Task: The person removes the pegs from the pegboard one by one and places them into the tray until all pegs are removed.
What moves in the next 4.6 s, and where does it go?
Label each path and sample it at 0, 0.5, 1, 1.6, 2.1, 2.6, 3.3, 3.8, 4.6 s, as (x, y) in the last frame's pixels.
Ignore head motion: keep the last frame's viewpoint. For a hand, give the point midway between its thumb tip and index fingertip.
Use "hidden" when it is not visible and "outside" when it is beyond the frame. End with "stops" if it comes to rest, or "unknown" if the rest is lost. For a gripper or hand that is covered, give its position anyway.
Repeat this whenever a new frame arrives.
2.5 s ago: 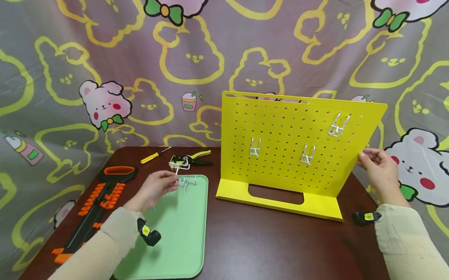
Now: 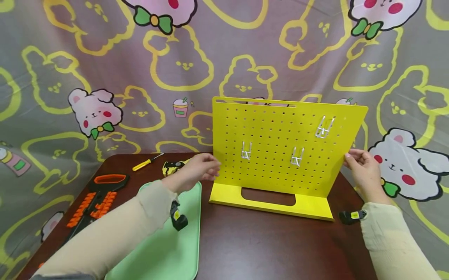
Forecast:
white metal peg hook: (323, 130) (323, 130) (324, 129) (326, 124) (334, 131) (293, 130) (241, 143) (201, 148) (184, 190)
left hand: (219, 164) (284, 132) (322, 130) (333, 136) (326, 142) (296, 147) (241, 156) (201, 161) (191, 199)

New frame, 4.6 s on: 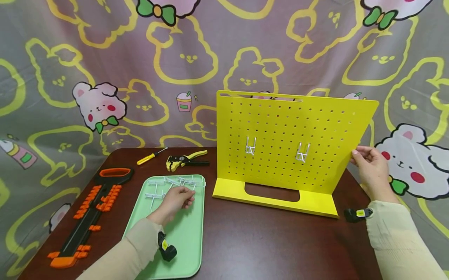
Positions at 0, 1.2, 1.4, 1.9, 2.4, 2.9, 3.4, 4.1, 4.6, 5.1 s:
white metal peg hook: (250, 148) (250, 148) (250, 148) (250, 148) (250, 148) (250, 148) (250, 148) (250, 147) (239, 144) (210, 145)
left hand: (194, 194) (188, 202) (189, 202) (190, 199) (227, 168) (246, 158) (253, 155) (255, 153) (243, 152) (214, 154)

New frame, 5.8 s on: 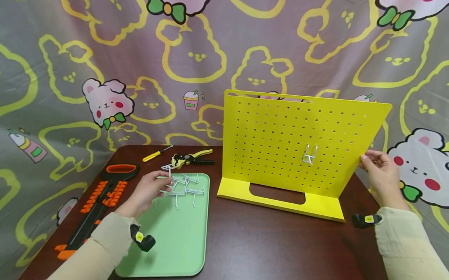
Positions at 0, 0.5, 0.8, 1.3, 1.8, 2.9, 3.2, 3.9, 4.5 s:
white metal peg hook: (170, 167) (155, 190) (153, 200) (154, 206) (154, 206) hidden hidden (153, 210) (153, 210)
left hand: (172, 178) (153, 201) (150, 215) (150, 220) (148, 221) (218, 158) (242, 152) (298, 149) (315, 164)

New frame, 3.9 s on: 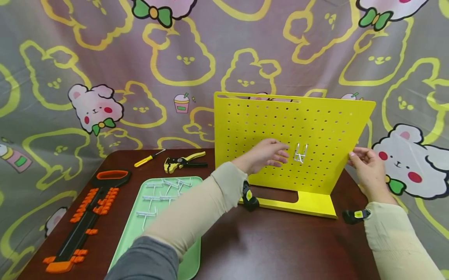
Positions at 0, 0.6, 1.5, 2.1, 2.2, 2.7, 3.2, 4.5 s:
white metal peg hook: (300, 156) (301, 154) (306, 152) (261, 145) (251, 146) (200, 155) (178, 174) (174, 207)
left hand: (288, 148) (305, 162) (305, 164) (262, 159) (251, 159) (201, 166) (179, 186) (172, 220)

